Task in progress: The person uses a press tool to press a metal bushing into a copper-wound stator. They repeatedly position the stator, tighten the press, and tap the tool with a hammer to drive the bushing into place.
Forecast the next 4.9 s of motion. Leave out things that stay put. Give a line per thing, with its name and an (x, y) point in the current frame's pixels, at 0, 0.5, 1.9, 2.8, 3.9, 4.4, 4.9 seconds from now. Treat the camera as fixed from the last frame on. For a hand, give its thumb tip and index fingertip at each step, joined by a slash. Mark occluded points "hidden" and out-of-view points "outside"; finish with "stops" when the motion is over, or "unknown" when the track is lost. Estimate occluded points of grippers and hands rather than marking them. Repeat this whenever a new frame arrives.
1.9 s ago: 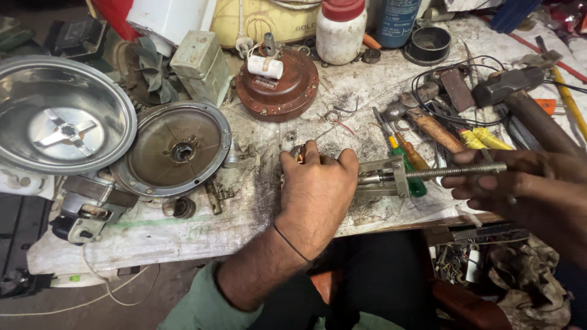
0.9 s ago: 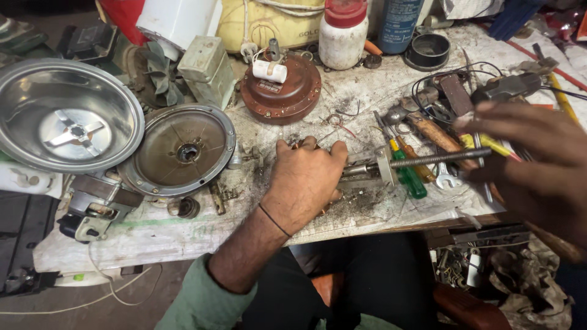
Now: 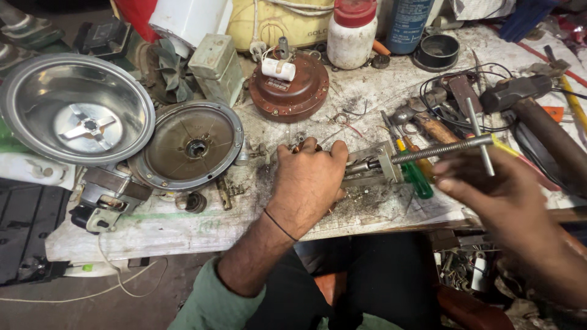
metal puller press with T-handle: (396, 160) (391, 163) (368, 151) (449, 108) (418, 122) stops
copper-wound stator: (314, 176) (313, 174) (327, 179) (330, 181) (338, 180) (337, 178) (329, 181)
left hand: (341, 195)/(332, 158) (344, 195)/(330, 161) (363, 195)/(329, 155) (337, 179)/(321, 150) (348, 176)/(339, 161) (348, 172)/(342, 161) (349, 176)/(337, 162)
right hand: (443, 187)/(444, 165) (405, 168)/(411, 150) (374, 146)/(379, 123) (446, 95)/(456, 85) (440, 133)/(447, 103) (444, 142)/(446, 115) (435, 151)/(433, 129)

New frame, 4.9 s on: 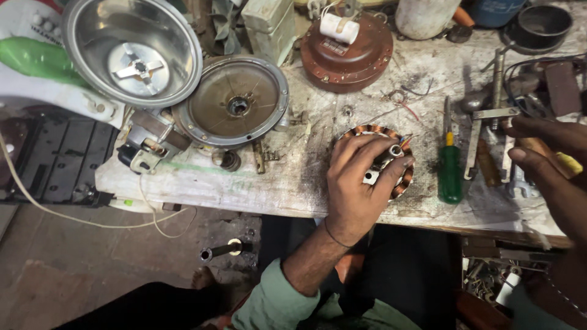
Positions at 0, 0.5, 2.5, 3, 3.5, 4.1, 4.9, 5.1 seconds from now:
copper-wound stator: (378, 163) (391, 162) (396, 157) (391, 160) (390, 163) (390, 162) (366, 146) (370, 145)
white plastic jar of small parts: (426, 16) (426, 16) (426, 16) (426, 16) (426, 16) outside (434, 86) (421, 105)
red jar lid: hidden hidden outside outside outside (494, 11) (482, 99) (468, 124)
left hand: (403, 161)/(393, 143) (396, 154)/(395, 137) (402, 153)/(395, 145) (400, 153)/(392, 145) (398, 155)/(390, 146) (397, 154)/(388, 147) (379, 149)/(366, 142) (381, 148)/(368, 141)
right hand: (512, 149)/(515, 123) (529, 154)/(531, 128) outside outside outside (439, 2)/outside (468, 119)/(467, 99) (459, 145)/(451, 122)

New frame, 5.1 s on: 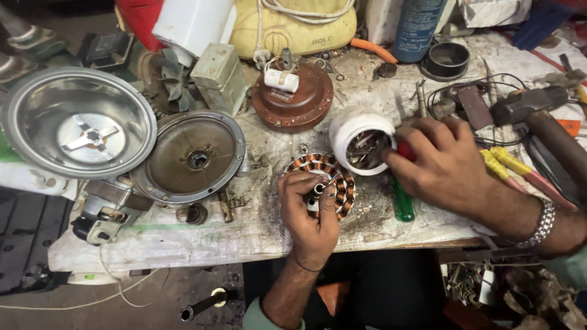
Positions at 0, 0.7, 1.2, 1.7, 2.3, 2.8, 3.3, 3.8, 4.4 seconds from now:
copper-wound stator: (319, 187) (321, 188) (318, 188) (318, 188) (321, 194) (315, 195) (311, 194) stops
white plastic jar of small parts: (362, 140) (361, 139) (364, 140) (370, 135) (360, 137) (347, 129) stops
red jar lid: (405, 150) (408, 149) (413, 145) hidden hidden (398, 161) (374, 178) hidden hidden
small metal bolt: hidden hidden hidden hidden hidden (373, 129) (332, 179) stops
left hand: (332, 186)/(319, 182) (333, 187)/(320, 182) (374, 192)/(345, 154) (386, 183)/(373, 135) (346, 184)/(324, 159) (335, 189)/(325, 174) (333, 188)/(326, 173) (333, 190)/(326, 174) (333, 191)/(331, 174)
right hand: (401, 170)/(389, 152) (394, 172)/(390, 149) (399, 173)/(391, 148) (397, 170)/(400, 158) (393, 158)/(395, 141) (376, 145)/(381, 125) (349, 185)/(342, 166) (339, 200)/(323, 177) (376, 162)/(382, 125)

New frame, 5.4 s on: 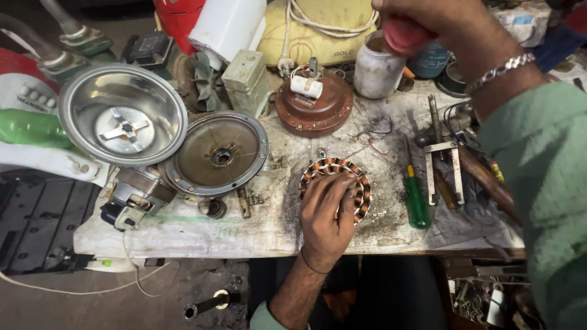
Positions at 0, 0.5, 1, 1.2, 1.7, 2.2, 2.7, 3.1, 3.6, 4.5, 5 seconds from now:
metal puller press with T-handle: (441, 147) (441, 147) (441, 147) (441, 147) (449, 150) (448, 146) (444, 122) (415, 138) (382, 160) (377, 174) (384, 168)
copper-wound stator: (336, 191) (335, 189) (338, 188) (339, 194) (344, 197) (383, 199) (381, 197) (379, 199) (381, 200) (386, 202) (391, 201)
red jar lid: (407, 35) (373, 35) (374, 43) (387, 42) stops
small metal bolt: hidden hidden hidden hidden (351, 183) (381, 185) (382, 184) (382, 184) hidden hidden hidden
left hand: (350, 190)/(351, 176) (349, 189)/(348, 176) (353, 191)/(351, 176) (354, 191)/(347, 174) (353, 187)/(350, 177) (384, 189)/(384, 175) (388, 198)/(379, 169) (390, 202)/(366, 161) (372, 183)/(369, 164) (380, 200)/(369, 186) (385, 197)/(375, 179)
right hand: (354, 2)/outside (339, 58)/(370, 4) (337, 52)/(375, 4) (367, 45)/(400, 8) (442, 161)/(460, 144) (449, 150)/(456, 133) (462, 121)/(465, 111) (435, 135)/(435, 128) (402, 157)/(404, 142) (397, 170)/(376, 150) (395, 177)/(386, 148)

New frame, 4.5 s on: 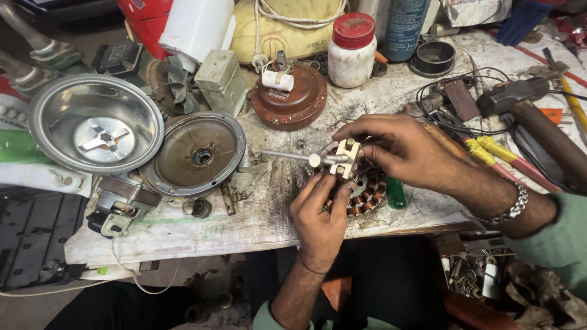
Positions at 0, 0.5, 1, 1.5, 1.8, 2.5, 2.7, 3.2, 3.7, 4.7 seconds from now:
metal puller press with T-handle: (341, 159) (346, 152) (346, 155) (351, 155) (361, 147) (365, 134) (367, 136) (363, 136) stops
left hand: (349, 183)/(339, 171) (352, 180)/(340, 164) (349, 185)/(340, 171) (359, 186)/(341, 153) (363, 186)/(352, 149) (370, 169)/(344, 147) (370, 169)/(342, 146) stops
right hand: (363, 153)/(341, 136) (362, 160)/(351, 132) (350, 183)/(357, 156) (351, 160)/(356, 151) (364, 154)/(358, 146) (371, 133)/(367, 115) (371, 131)/(377, 117) (365, 133)/(362, 110) (371, 128)/(366, 106) (367, 132)/(368, 103)

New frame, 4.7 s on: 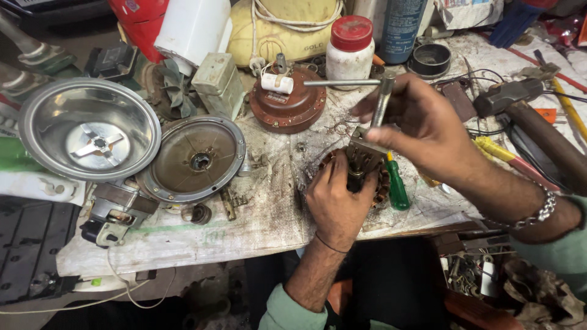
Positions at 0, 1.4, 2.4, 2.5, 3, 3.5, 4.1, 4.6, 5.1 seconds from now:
metal puller press with T-handle: (371, 139) (370, 137) (367, 135) (368, 136) (366, 137) (364, 129) (364, 132) (363, 134) (358, 134)
right hand: (375, 134)/(375, 104) (369, 124)/(370, 97) (368, 120)/(363, 98) (370, 122)/(363, 100) (372, 119)/(368, 98) (365, 107)/(369, 86) (367, 112)/(371, 95) (369, 125)/(362, 107) (361, 119)/(361, 100)

